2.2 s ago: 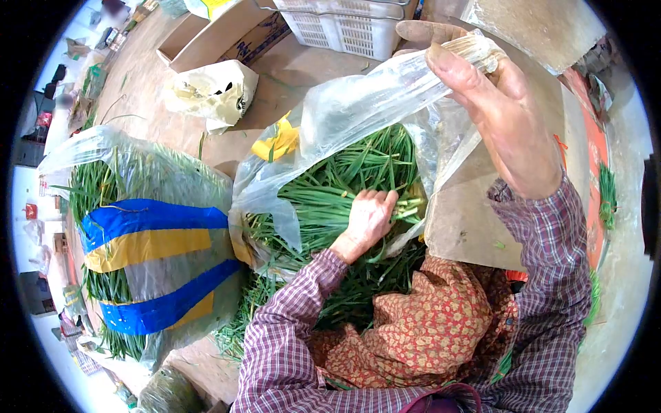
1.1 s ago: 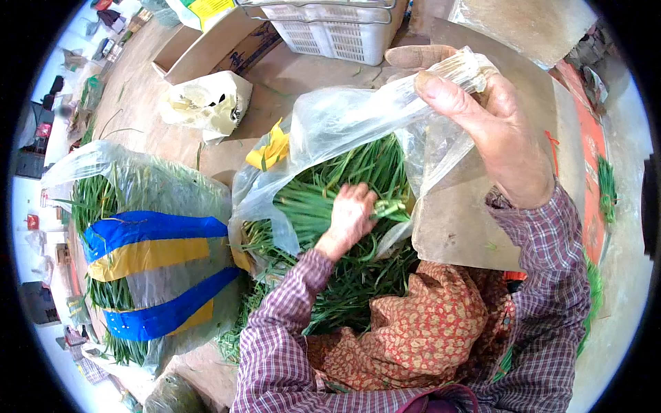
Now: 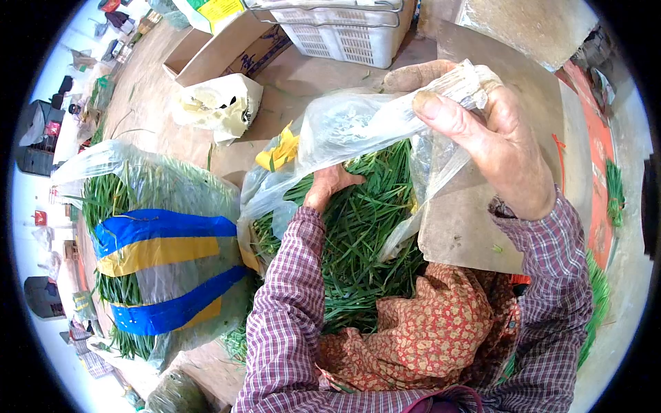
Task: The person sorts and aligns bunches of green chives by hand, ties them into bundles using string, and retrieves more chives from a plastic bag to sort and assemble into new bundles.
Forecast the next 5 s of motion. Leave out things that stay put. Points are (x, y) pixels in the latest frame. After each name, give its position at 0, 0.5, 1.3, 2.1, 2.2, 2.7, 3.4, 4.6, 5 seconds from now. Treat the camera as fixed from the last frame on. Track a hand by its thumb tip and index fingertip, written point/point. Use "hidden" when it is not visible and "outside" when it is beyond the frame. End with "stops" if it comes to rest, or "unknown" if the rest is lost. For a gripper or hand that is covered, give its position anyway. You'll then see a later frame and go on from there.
clear plastic bag with yellow tape: (346, 141) (372, 137) (350, 165) (327, 221) (306, 223) (261, 406) stops
loose bunch of green chives: (325, 188) (325, 184) (346, 215) (329, 222) (292, 223) (222, 284) (254, 395) (295, 401) (308, 390)
left hand: (362, 180)/(350, 151) (360, 170)/(342, 144) (385, 213)/(393, 195) (341, 227)/(334, 213) (301, 226)/(294, 210) (175, 284)/(177, 254) (212, 395)/(201, 369) outside/(312, 381) (309, 408)/(323, 375)
right hand: (425, 106)/(409, 101) (428, 110)/(401, 93) (424, 123)/(409, 97) (420, 113)/(409, 113) (410, 133)/(400, 122) (310, 267)/(321, 207) (294, 329)/(283, 310) outside/(332, 405) unknown

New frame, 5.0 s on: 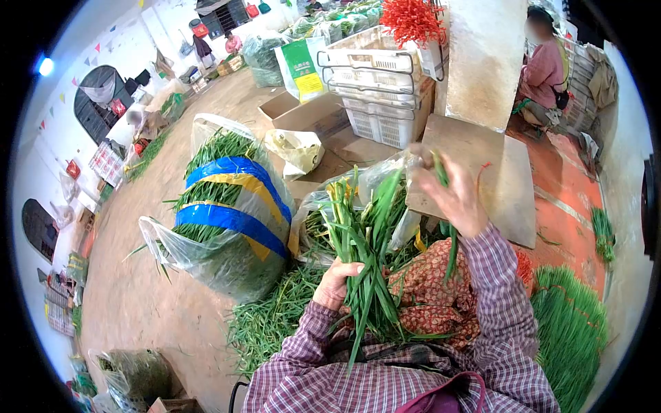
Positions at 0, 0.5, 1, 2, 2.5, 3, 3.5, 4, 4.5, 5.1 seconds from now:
loose bunch of green chives: (362, 253) (361, 256) (353, 255) (340, 260) (348, 262) (340, 256) (345, 263) (337, 261) (348, 258) (344, 260)
aligned bunch of green chives: (447, 212) (466, 139) (436, 245) (426, 213) (384, 236) (416, 253) (407, 251) (450, 200) (414, 246) (488, 213)
left hand: (359, 268)/(372, 248) (353, 272)/(367, 245) (342, 265)/(364, 248) (332, 273)/(345, 276) (335, 265)/(358, 247) (330, 260)/(357, 231) (330, 271)/(346, 253) (324, 262)/(345, 253) (342, 264)/(357, 252) (334, 265)/(350, 247)
right hand: (415, 177)/(416, 149) (511, 60)/(493, 73) (398, 195)/(398, 198) (408, 192)/(413, 185) (367, 184)/(358, 203) (370, 212)/(376, 218) (363, 211)/(367, 215) (478, 136)/(469, 134) (372, 192)/(371, 191) (525, 127)/(510, 131)

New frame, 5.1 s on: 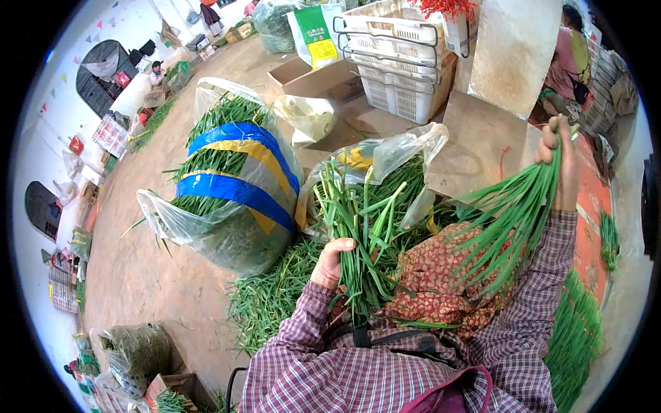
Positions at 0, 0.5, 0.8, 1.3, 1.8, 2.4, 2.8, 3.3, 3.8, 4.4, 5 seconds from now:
loose bunch of green chives: (356, 240) (355, 238) (318, 238) (348, 250) (343, 248) (345, 241) (337, 239) (352, 232) (356, 270) (351, 264) (353, 259)
aligned bunch of green chives: (518, 206) (442, 246) (489, 196) (408, 271) (427, 253) (411, 256) (480, 222) (407, 259) (427, 269) (421, 274) (420, 267)
left hand: (346, 245)/(364, 226) (347, 244)/(363, 227) (306, 234)/(325, 205) (343, 251)/(361, 235) (341, 245)/(354, 216) (353, 249)/(362, 221) (343, 243)/(351, 213) (378, 238)/(368, 211) (358, 284)/(360, 247) (368, 265)/(361, 231) (370, 258)/(364, 231)
right hand: (566, 122)/(551, 123) (401, 187)/(402, 194) (544, 109)/(525, 104) (368, 236)/(374, 229) (413, 195)/(407, 200) (368, 195)/(373, 196) (498, 132)/(481, 124) (367, 218)/(377, 191) (386, 226)/(385, 213) (371, 230)/(378, 214) (373, 218)/(386, 209)

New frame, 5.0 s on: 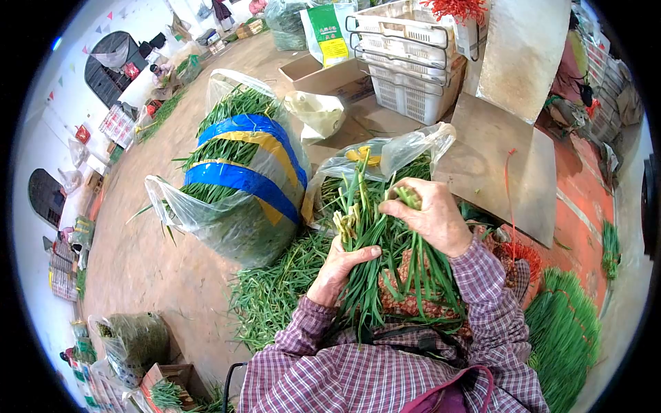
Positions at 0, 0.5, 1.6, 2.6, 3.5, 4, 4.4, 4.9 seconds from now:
loose bunch of green chives: (362, 250) (355, 247) (357, 244) (332, 244) (350, 244) stops
aligned bunch of green chives: (429, 258) (484, 227) (427, 235) (448, 245) (410, 256) (424, 259) (428, 253) (431, 256)
left hand: (379, 249)/(374, 223) (357, 246)/(363, 231) (366, 244)/(364, 222) (326, 244)/(339, 227) (352, 247)/(356, 228) (351, 240)/(358, 232) (347, 241)/(356, 246) (351, 240)/(359, 229)
right hand: (384, 207)/(397, 200) (509, 137)/(497, 131) (399, 167)/(403, 176) (410, 184)/(404, 185) (366, 202)/(376, 203) (372, 216)/(388, 217) (380, 204)/(381, 207) (386, 208)/(390, 207)

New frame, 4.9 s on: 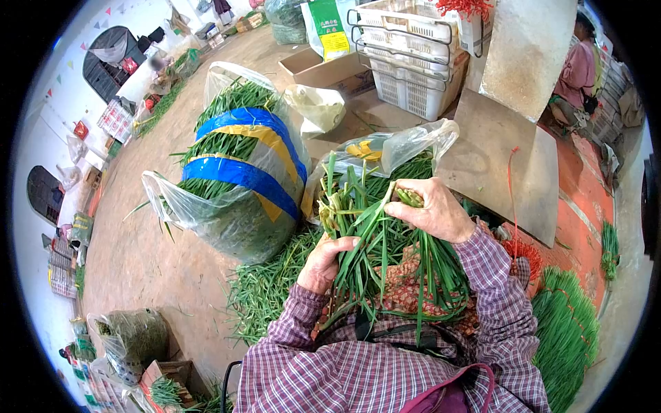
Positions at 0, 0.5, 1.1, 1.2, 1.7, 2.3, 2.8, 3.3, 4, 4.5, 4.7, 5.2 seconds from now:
loose bunch of green chives: (349, 240) (337, 233) (300, 213) (307, 204) (318, 171) (311, 198) (352, 220) (333, 215) (354, 218) (357, 217) (351, 217) (351, 219)
aligned bunch of green chives: (436, 256) (445, 239) (451, 245) (435, 252) (417, 266) (444, 259) (429, 222) (488, 192) (416, 238) (414, 249) (414, 250) (423, 249)
left hand: (353, 238)/(361, 227) (335, 238)/(344, 217) (293, 197)/(306, 189) (305, 189)/(315, 180) (291, 191)/(333, 154) (330, 200)/(330, 190) (370, 223)/(385, 200) (347, 210)/(353, 201) (365, 214)/(374, 210) (372, 214)/(374, 212) (359, 211)/(370, 208) (366, 213)/(370, 208)
right hand: (391, 206)/(394, 205) (414, 192)/(410, 192) (412, 195)/(411, 175) (383, 212)/(390, 179) (359, 242)/(361, 219) (403, 201)/(411, 177) (386, 142)/(384, 142) (524, 111)/(510, 105) (377, 171)/(386, 169) (368, 186)/(385, 176) (372, 186)/(385, 181) (372, 192)/(389, 182)

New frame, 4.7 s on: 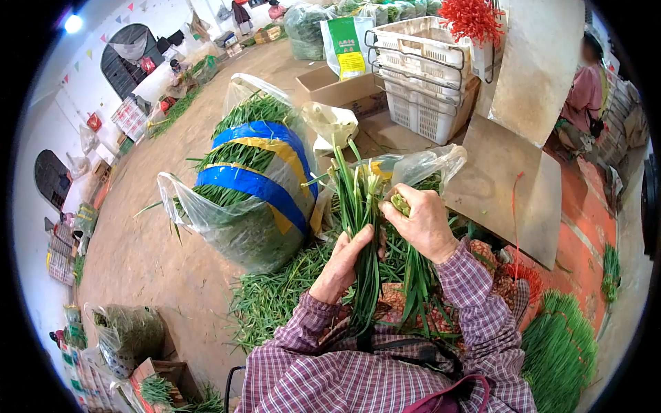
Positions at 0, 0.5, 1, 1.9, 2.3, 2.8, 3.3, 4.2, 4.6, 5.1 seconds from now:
loose bunch of green chives: (362, 232) (362, 234) (363, 234) (364, 241) (349, 248) (357, 244) (356, 240) (357, 235) (348, 234) (366, 240)
aligned bunch of green chives: (418, 266) (427, 265) (426, 266) (420, 261) (443, 243) (416, 258) (443, 250) (409, 261) (433, 246) (427, 251)
left hand: (370, 228)/(379, 225) (376, 229)/(379, 225) (379, 231)/(381, 226) (378, 236)/(378, 227) (360, 243)/(362, 241) (370, 237)/(371, 235) (366, 231)/(370, 227) (374, 231)/(371, 225) (359, 226)/(364, 223) (386, 238)/(390, 228)
right hand: (383, 204)/(396, 201) (383, 210)/(399, 202) (387, 203)/(401, 205) (388, 208)/(390, 206) (443, 167)/(443, 177) (390, 200)/(389, 203) (454, 175)/(444, 180) (390, 205)/(391, 205) (467, 168)/(448, 174) (385, 197)/(397, 191)

